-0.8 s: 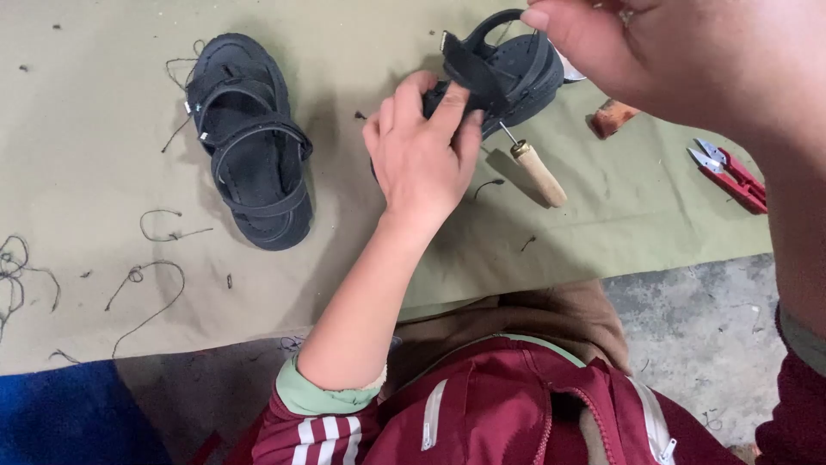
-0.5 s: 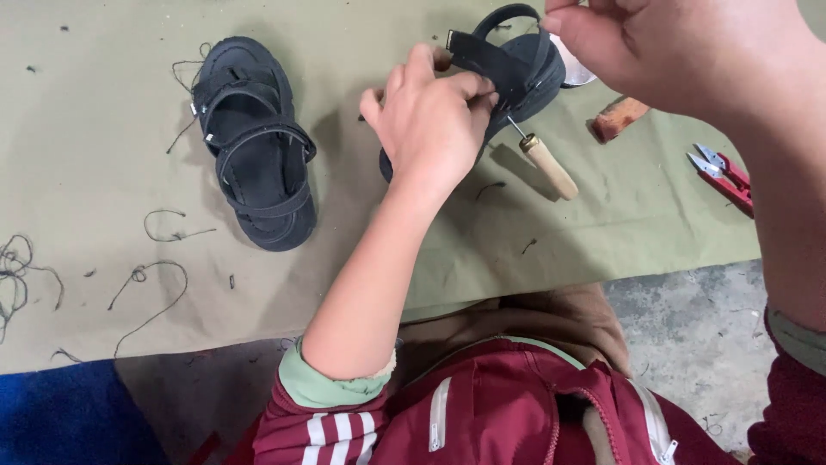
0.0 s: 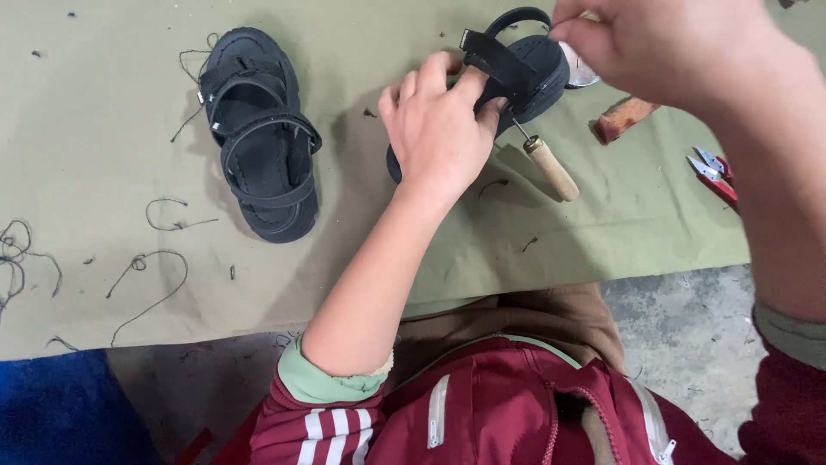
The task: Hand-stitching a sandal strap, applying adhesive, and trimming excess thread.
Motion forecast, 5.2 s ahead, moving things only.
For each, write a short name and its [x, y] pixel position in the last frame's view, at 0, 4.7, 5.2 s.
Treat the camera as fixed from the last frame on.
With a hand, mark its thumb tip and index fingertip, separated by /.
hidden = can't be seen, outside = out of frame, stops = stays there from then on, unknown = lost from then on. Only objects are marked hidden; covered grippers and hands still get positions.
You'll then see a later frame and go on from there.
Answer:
left hand: [495, 105]/[483, 83] [456, 113]/[469, 126] [474, 116]/[484, 128]

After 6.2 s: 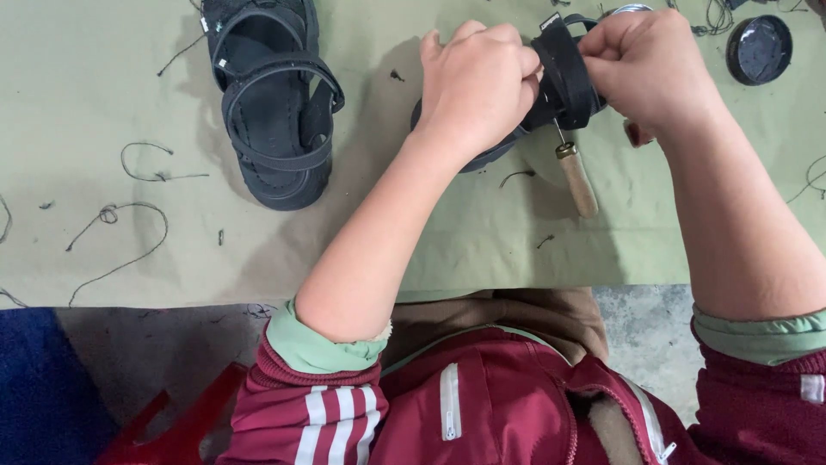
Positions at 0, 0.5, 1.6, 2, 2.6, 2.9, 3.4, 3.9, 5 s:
left hand: [520, 77]/[525, 93] [505, 92]/[526, 105] [514, 111]/[531, 117] [510, 105]/[530, 119] [514, 108]/[529, 119] [515, 103]/[529, 118] [520, 98]/[531, 115] [535, 95]/[535, 110] [523, 83]/[537, 95]
right hand: [586, 73]/[576, 79] [591, 86]/[579, 91] [608, 94]/[587, 108] [608, 90]/[585, 98] [608, 91]/[582, 100] [599, 98]/[596, 110] [587, 105]/[591, 113] [576, 99]/[586, 112] [643, 85]/[645, 80]

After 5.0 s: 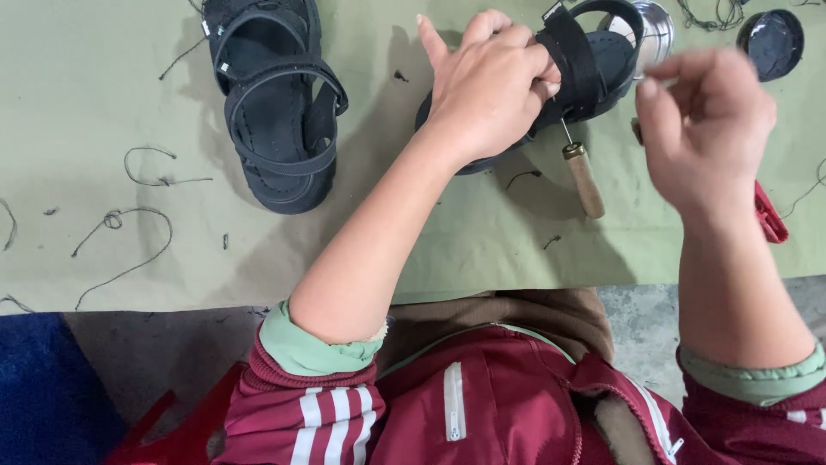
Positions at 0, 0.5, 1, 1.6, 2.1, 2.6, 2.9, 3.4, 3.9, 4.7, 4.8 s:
black strap sandal: [549, 80] [549, 81] [547, 91] [548, 87] [551, 83] [548, 84] [553, 86] [558, 92] [568, 92] [577, 86] [575, 89]
left hand: [531, 83]/[545, 96] [525, 85]/[545, 104] [515, 90]/[532, 107] [502, 95]/[518, 103] [495, 89]/[523, 77] [492, 85]/[515, 76] [516, 103]/[529, 116] [519, 114]/[526, 130] [545, 105]/[553, 114] [546, 104]/[556, 106] [548, 101]/[556, 104]
right hand: [654, 84]/[656, 80] [646, 63]/[618, 33] [621, 92]/[605, 106] [625, 70]/[604, 93] [626, 69]/[600, 82] [635, 65]/[622, 77] [623, 90]/[608, 106] [621, 106]/[601, 116] [605, 108]/[598, 112] [625, 86]/[623, 72] [661, 81]/[665, 64]

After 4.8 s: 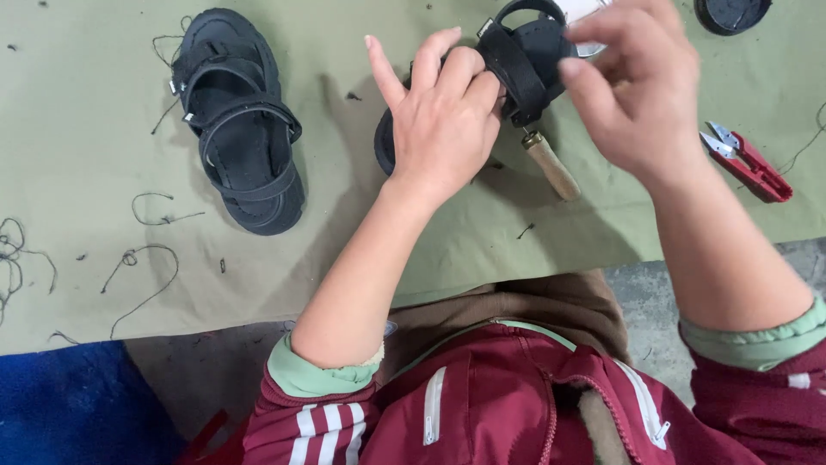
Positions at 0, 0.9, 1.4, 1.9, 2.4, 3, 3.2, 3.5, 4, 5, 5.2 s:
black strap sandal: [496, 85] [489, 76] [485, 81] [476, 80] [476, 81] [475, 78] stops
wooden-handled awl: [546, 160] [522, 156] [536, 170] [539, 171] [544, 172] [549, 174] [552, 174] [557, 176] [553, 177] [548, 175] [544, 175]
left hand: [475, 100]/[479, 103] [479, 80]/[482, 76] [478, 73]/[477, 75] [478, 71]/[475, 77] [478, 74]/[479, 82] [473, 67]/[482, 76] [468, 65]/[485, 73] [471, 65]/[487, 71] stops
right hand: [571, 64]/[570, 48] [516, 152]/[506, 127] [525, 137]/[499, 133] [515, 133]/[492, 133] [517, 141]/[493, 142] [505, 140]/[493, 137] [508, 135]/[491, 134] [512, 134]/[490, 133] [508, 134]/[488, 130] [505, 130]/[489, 128] [504, 110]/[488, 125]

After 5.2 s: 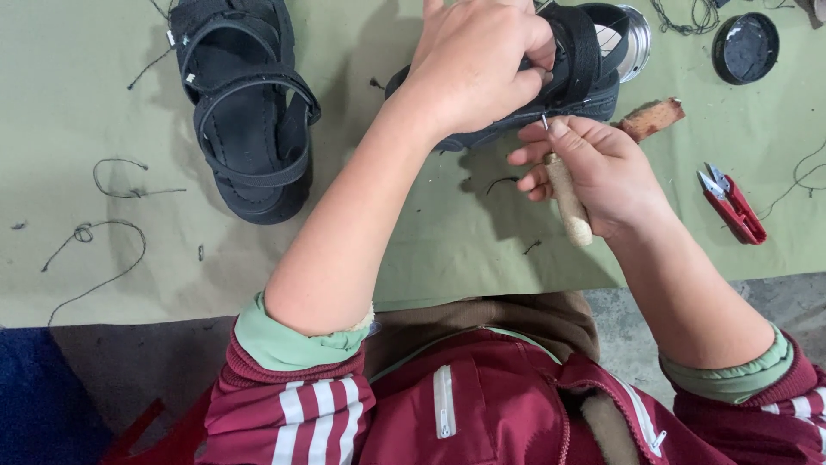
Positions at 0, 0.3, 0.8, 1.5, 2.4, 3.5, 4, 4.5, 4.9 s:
black strap sandal: [523, 78] [525, 80] [522, 83] [508, 84] [514, 74] [516, 44] [525, 53] [524, 43] [516, 39]
wooden-handled awl: [563, 191] [564, 194] [555, 196] [536, 195] [547, 172] [558, 243] [619, 187] [601, 125] [581, 109]
left hand: [530, 70]/[540, 76] [533, 75]/[540, 79] [527, 77]/[536, 85] [497, 111]/[501, 114] [481, 80]/[493, 67] [463, 70]/[481, 63] [475, 40]/[478, 65] [476, 47]/[488, 51] [483, 40]/[484, 42]
right hand: [549, 122]/[525, 134] [544, 139]/[532, 147] [543, 147]/[522, 143] [524, 146]/[517, 152] [538, 177]/[525, 178] [566, 262]/[547, 260] [605, 206]/[610, 196] [552, 114]/[563, 112] [546, 89]/[543, 106]

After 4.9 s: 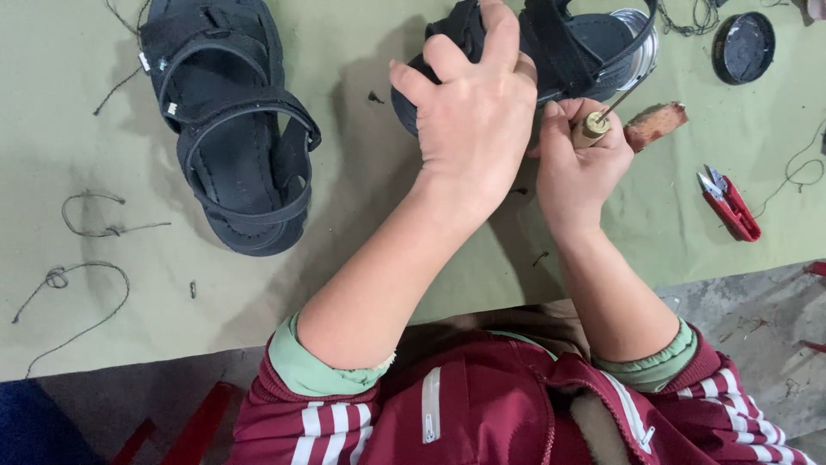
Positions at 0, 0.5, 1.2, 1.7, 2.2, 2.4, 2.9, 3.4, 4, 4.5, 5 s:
black strap sandal: [534, 62] [532, 62] [512, 104] [531, 97] [563, 99] [569, 99] [547, 99] [547, 99] [547, 99] [547, 99] [541, 87]
wooden-handled awl: [594, 127] [614, 165] [589, 215] [600, 227] [611, 223] [618, 221] [657, 213] [713, 204] [694, 215] [639, 188] [646, 170]
length of black thread: hidden hidden [572, 20] [572, 20] [583, 20] [606, 21] [708, 23] [664, 170] [567, 220] [548, 214] [548, 214]
left hand: [494, 59]/[493, 60] [494, 53]/[488, 63] [505, 165]/[508, 144] [533, 116]/[529, 124] [553, 77]/[569, 73] [628, 50]/[610, 63] outside/[792, 23] [807, 125]/[790, 127] [407, 262]/[419, 261] [481, 162]/[497, 147] [489, 154]/[484, 100]
right hand: [556, 106]/[554, 123] [569, 144]/[568, 151] [571, 180]/[572, 173] [577, 193]/[573, 182] [593, 193]/[585, 185] [603, 192]/[595, 183] [641, 193]/[625, 184] [673, 198]/[664, 193] [651, 207]/[653, 209] [616, 203]/[649, 163] [686, 163]/[688, 129]

